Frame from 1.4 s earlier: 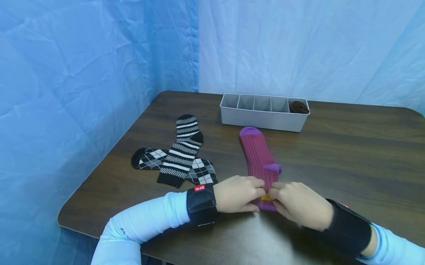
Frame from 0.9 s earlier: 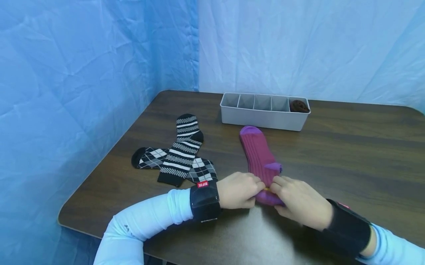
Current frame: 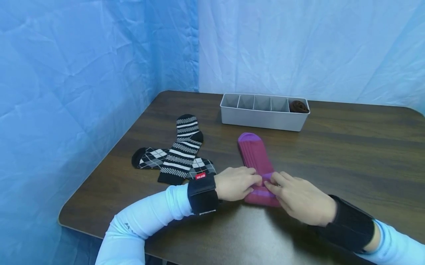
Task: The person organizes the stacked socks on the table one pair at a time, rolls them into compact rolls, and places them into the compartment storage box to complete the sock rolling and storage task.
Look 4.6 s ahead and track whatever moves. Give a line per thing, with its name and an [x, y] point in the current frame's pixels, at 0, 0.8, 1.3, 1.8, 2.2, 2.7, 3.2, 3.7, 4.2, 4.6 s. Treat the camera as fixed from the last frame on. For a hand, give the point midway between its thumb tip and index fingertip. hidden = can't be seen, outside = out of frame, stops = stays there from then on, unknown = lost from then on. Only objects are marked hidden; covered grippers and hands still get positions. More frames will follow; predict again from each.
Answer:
magenta socks with purple toes: [259, 169] [259, 168] [261, 169] [261, 175] [261, 168] [260, 173] [259, 179] [257, 178] [262, 175] [261, 174]
left hand: [254, 189] [257, 193] [255, 186] [255, 185] [259, 186] [256, 183] [250, 180] [250, 177] [254, 178] [253, 180]
right hand: [267, 191] [269, 189] [268, 196] [266, 193] [265, 186] [265, 181] [268, 186] [258, 189] [262, 187] [261, 182]

